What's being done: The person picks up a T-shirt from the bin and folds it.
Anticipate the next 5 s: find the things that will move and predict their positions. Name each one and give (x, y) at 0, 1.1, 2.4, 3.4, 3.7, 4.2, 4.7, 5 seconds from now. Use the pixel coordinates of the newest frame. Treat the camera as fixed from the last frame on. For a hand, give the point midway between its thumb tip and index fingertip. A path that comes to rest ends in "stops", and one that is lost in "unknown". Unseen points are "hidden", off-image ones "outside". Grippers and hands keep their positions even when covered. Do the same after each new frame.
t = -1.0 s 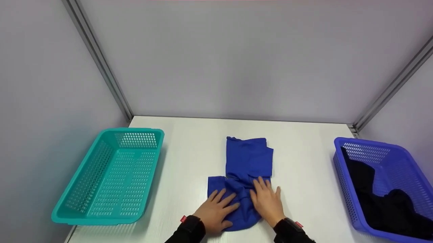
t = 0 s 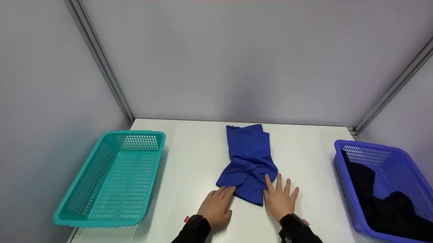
blue T-shirt: (248, 165) (249, 171) (248, 172) (248, 181) stops
left hand: (230, 199) (224, 206) (235, 191) (234, 182) (233, 170) (226, 167) (228, 196) (227, 213)
right hand: (263, 185) (260, 206) (270, 191) (268, 187) (266, 175) (266, 168) (268, 187) (262, 216)

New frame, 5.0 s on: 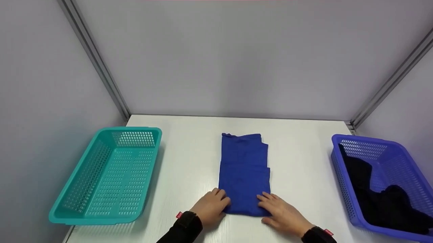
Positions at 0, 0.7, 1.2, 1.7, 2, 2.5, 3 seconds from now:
blue T-shirt: (244, 175) (244, 170) (244, 195) (243, 195) (243, 199) stops
left hand: (224, 209) (217, 197) (218, 184) (220, 169) (222, 170) (236, 191) (230, 196)
right hand: (259, 211) (267, 197) (269, 185) (264, 175) (265, 174) (247, 190) (249, 195)

